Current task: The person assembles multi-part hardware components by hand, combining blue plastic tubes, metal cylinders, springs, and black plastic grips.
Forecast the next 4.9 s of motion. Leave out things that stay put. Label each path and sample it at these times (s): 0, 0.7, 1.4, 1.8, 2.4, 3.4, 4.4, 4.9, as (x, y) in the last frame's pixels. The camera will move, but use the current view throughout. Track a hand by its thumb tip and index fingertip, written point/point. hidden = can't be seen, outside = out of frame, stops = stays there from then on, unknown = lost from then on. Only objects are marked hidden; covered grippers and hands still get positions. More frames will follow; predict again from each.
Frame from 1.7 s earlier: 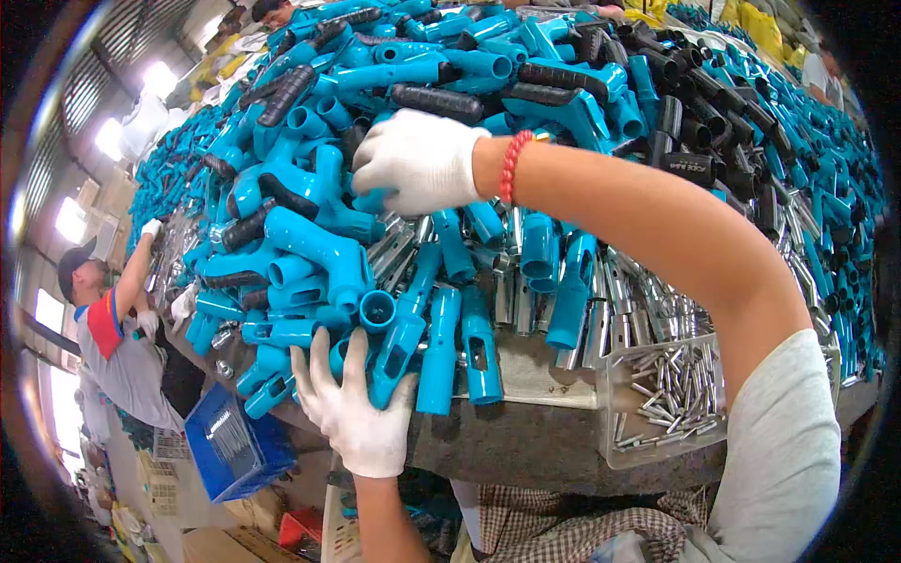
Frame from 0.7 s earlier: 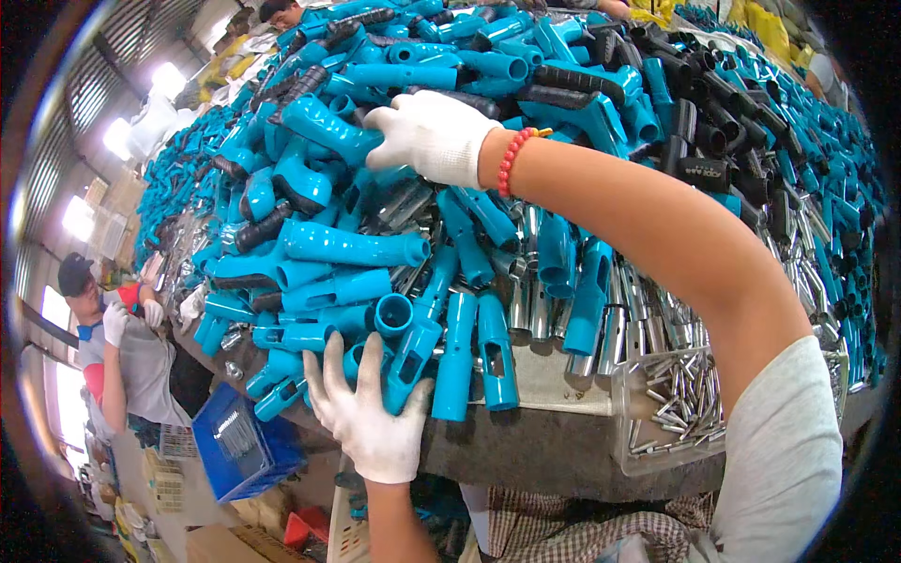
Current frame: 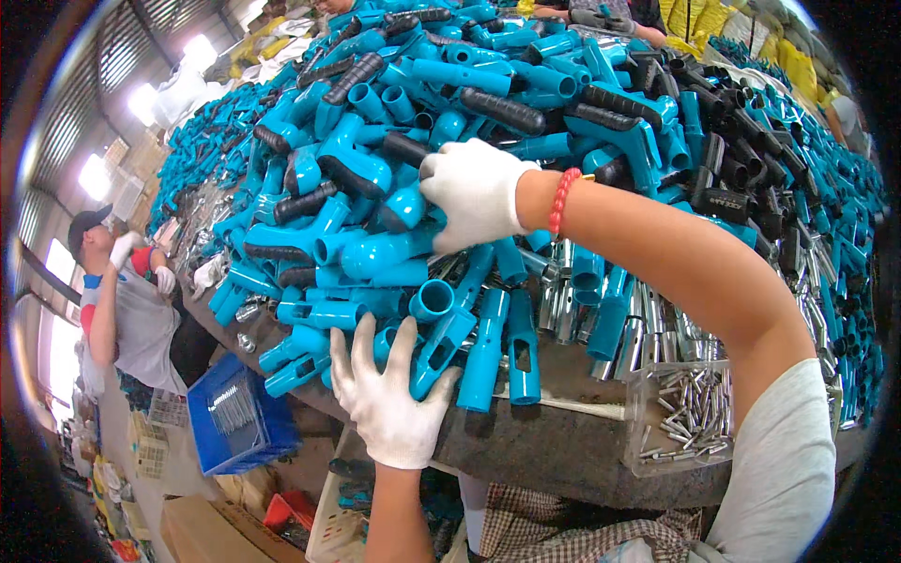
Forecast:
blue pistol handle with black grip: (380, 252) (409, 136) (438, 81) (484, 71) (484, 71) hidden hidden hidden
bunch of blue slotted tubes: (352, 321) (352, 321) (352, 321) (352, 321) (352, 321) (356, 326) (356, 272) (344, 204)
left hand: (439, 379)/(406, 326) (440, 377)/(406, 325) (447, 379)/(412, 326) (446, 379)/(409, 327) (446, 381)/(413, 327) (451, 365)/(399, 321) (362, 298)/(311, 236) (339, 236)/(293, 185)
right hand: (443, 237)/(447, 200) (472, 138)/(477, 119) (473, 79)/(491, 76) (451, 163)/(448, 153) (470, 220)/(466, 183) (429, 379)/(368, 329) (370, 267)/(318, 259) (357, 190)/(300, 196)

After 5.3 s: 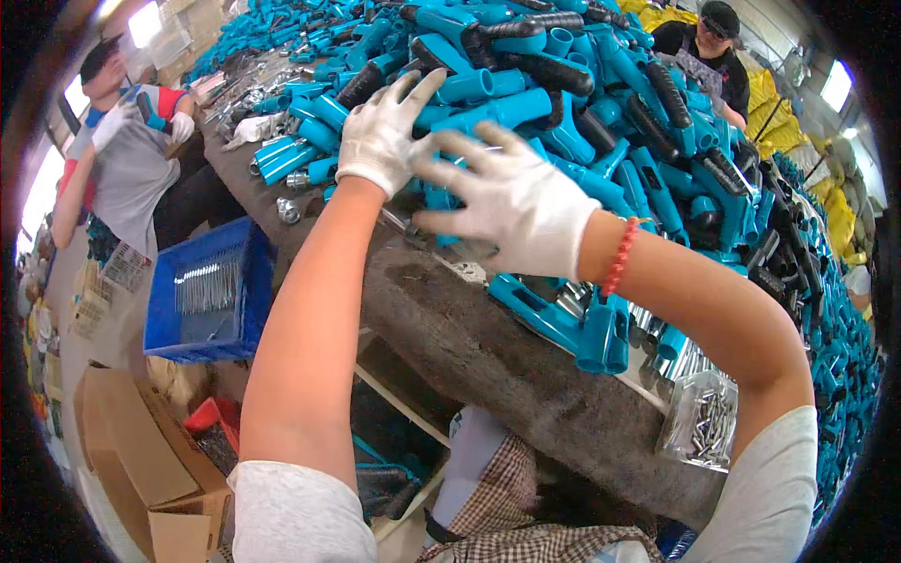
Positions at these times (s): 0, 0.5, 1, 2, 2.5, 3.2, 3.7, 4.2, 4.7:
bunch of blue slotted tubes: (472, 113) (451, 103) (453, 88) (454, 81) stops
shiny metal tube: hidden hidden hidden hidden hidden (512, 92) (507, 128) stops
left hand: (443, 130)/(441, 70) (436, 114)/(430, 54) (442, 85)/(423, 38) (446, 84)/(424, 40) (442, 83)/(423, 39) (445, 85)/(429, 44) (438, 85)/(423, 41) (437, 91)/(419, 43) (437, 92)/(420, 42)
right hand: (480, 234)/(437, 214) (496, 162)/(445, 170) (518, 124)/(469, 103) (448, 196)/(444, 180) (418, 188)/(400, 166) (530, 73)/(538, 62) (397, 158)/(382, 154) (389, 172)/(367, 161) (408, 136)/(398, 128)

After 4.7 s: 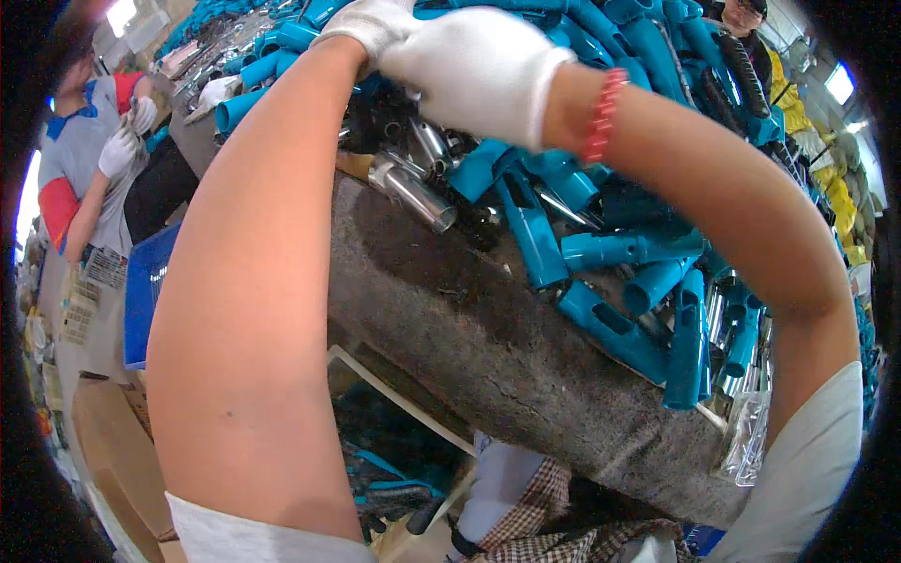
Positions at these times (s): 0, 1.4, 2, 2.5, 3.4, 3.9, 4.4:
right hand: (430, 85)/(414, 76) (386, 125)/(399, 112) (411, 141)/(401, 125) (443, 110)/(434, 86) (591, 198)/(559, 163) (393, 149)/(418, 119) (725, 42)/outside

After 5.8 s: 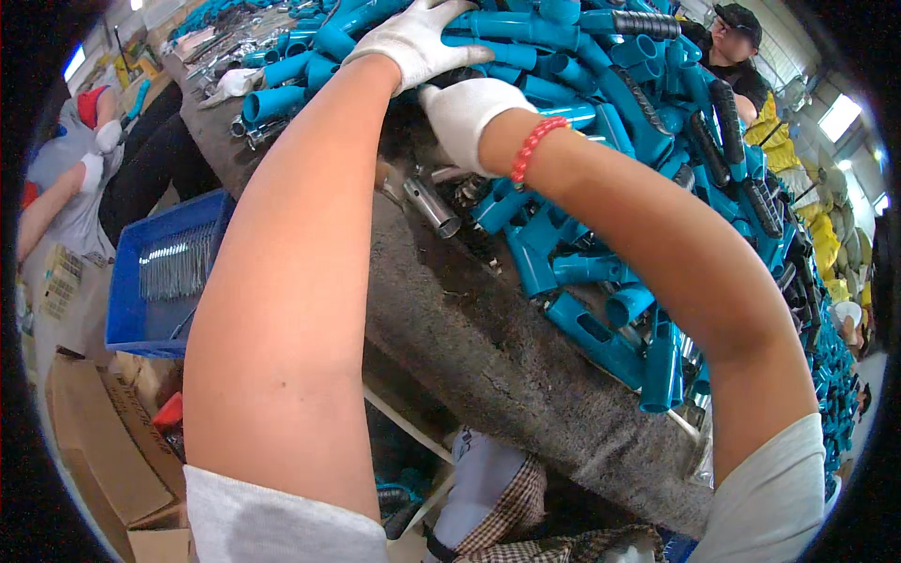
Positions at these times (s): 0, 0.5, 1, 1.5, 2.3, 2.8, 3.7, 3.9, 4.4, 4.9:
metal cylinder sleeve: hidden hidden (573, 69) (791, 388) (671, 535) (665, 534) outside outside (619, 562) (635, 553)
slotted metal cylinder with rod: hidden hidden (507, 75) (765, 384) (669, 525) (647, 532) outside outside outside (655, 552)
left hand: (490, 55)/(465, 2) (484, 55)/(461, 1) (481, 52)/outside (451, 61)/(434, 12) outside/(690, 494) (677, 545)/(672, 500) outside/(643, 552) outside/(618, 558) outside/(617, 549) outside/(643, 543)
right hand: (439, 140)/(444, 108) (440, 125)/(459, 107) (624, 80)/(594, 57) (816, 393)/(796, 366) (687, 543)/(672, 523) (665, 537)/(646, 523) outside outside outside (644, 560)/(660, 535)

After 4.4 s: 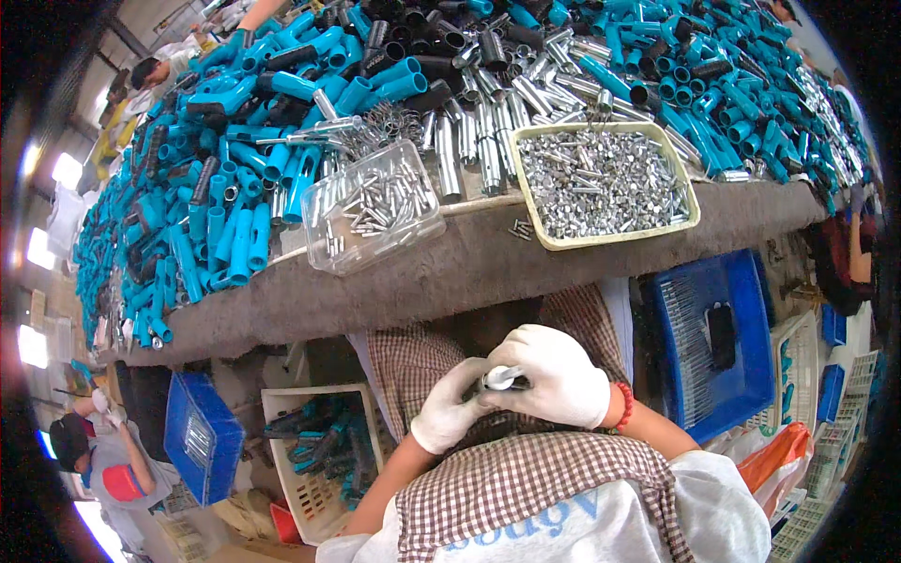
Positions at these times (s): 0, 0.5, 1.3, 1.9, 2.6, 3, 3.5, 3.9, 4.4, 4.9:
metal cylinder sleeve: (454, 384) (441, 367) (393, 387) (486, 376) (504, 370) (498, 385) (491, 394) (488, 394) (493, 395) (495, 388)
slotted metal cylinder with rod: (500, 377) (493, 350) (498, 353) (501, 355) (526, 344) (526, 362) (522, 373) (519, 373) (525, 373) (523, 366)
metal plunger with thin needle: hidden hidden hidden hidden hidden (716, 325) (618, 314) (612, 315) (580, 332) (554, 345)
left hand: (499, 399)/(496, 366) (443, 384)/(444, 352) (398, 397)/(390, 380) (495, 383)/(486, 368) (519, 376)/(514, 370) (516, 396)/(498, 372) (508, 408)/(492, 382) (507, 407)/(494, 383) (511, 406)/(498, 382) (509, 397)/(496, 379)
right hand: (490, 399)/(489, 369) (504, 365)/(498, 325) (616, 325)/(620, 329) (697, 361)/(699, 356) (688, 366)/(687, 361) (703, 335)/(708, 325) (605, 325)/(619, 283) (599, 326)/(613, 281) (561, 345)/(576, 304) (562, 339)/(547, 331)

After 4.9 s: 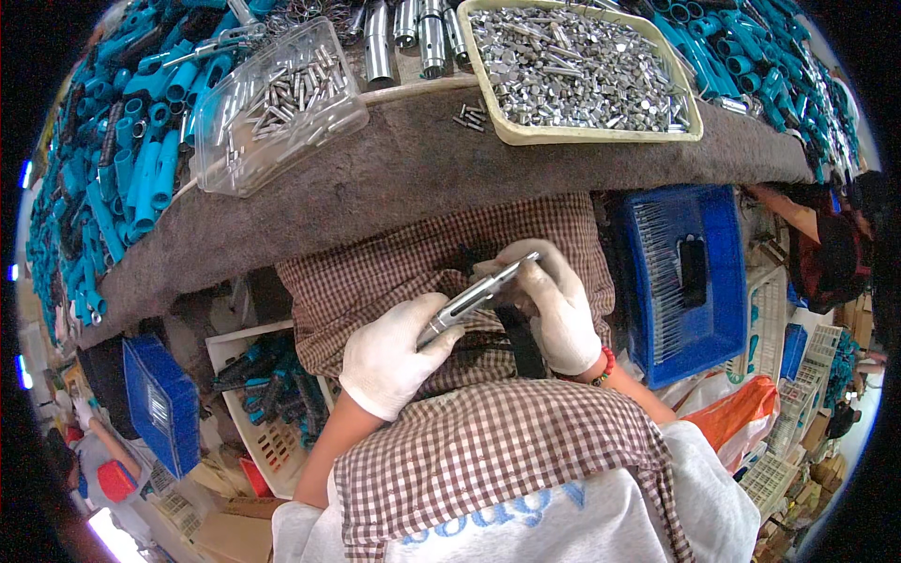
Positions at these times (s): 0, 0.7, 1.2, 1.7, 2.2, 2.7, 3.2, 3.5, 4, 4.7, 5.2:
metal cylinder sleeve: (442, 321) (440, 311) (418, 294) (410, 294) (414, 312) (396, 319) (384, 318) (380, 321) (362, 326) (426, 328) (421, 330)
slotted metal cylinder with rod: (476, 294) (467, 290) (439, 276) (433, 274) (448, 292) (423, 299) (403, 300) (399, 298) (381, 300) (459, 309) (453, 310)
metal plunger with thin needle: (514, 269) (487, 276) (459, 262) (450, 261) (471, 280) (441, 287) (414, 293) (412, 284) (394, 286) (477, 299) (476, 299)
coil spring: hidden hidden hidden (660, 51) (501, 268) (464, 271) hidden hidden hidden hidden hidden
blue slotted plastic tube: (146, 190) (146, 190) (146, 190) (146, 190) (146, 190) (146, 190) (146, 190) (144, 171) (181, 262) (531, 254) (493, 251)
left hand: (460, 332)/(444, 309) (450, 327)/(429, 306) (426, 308)/(408, 297) (415, 314)/(397, 299) (417, 332)/(394, 316) (403, 336)/(383, 321) (390, 336)/(376, 314) (387, 338)/(367, 326) (374, 339)/(352, 333) (430, 343)/(401, 329) (429, 349)/(401, 332)
right hand: (525, 262)/(505, 250) (493, 278)/(466, 270) (648, 93)/(662, 60) (641, 72)/(640, 32) (523, 282)/(507, 249) (477, 286)/(462, 257) (285, 289)/(264, 252) (171, 226)/(157, 232) (184, 269)/(109, 178) (521, 281)/(503, 245) (490, 295)/(490, 247)

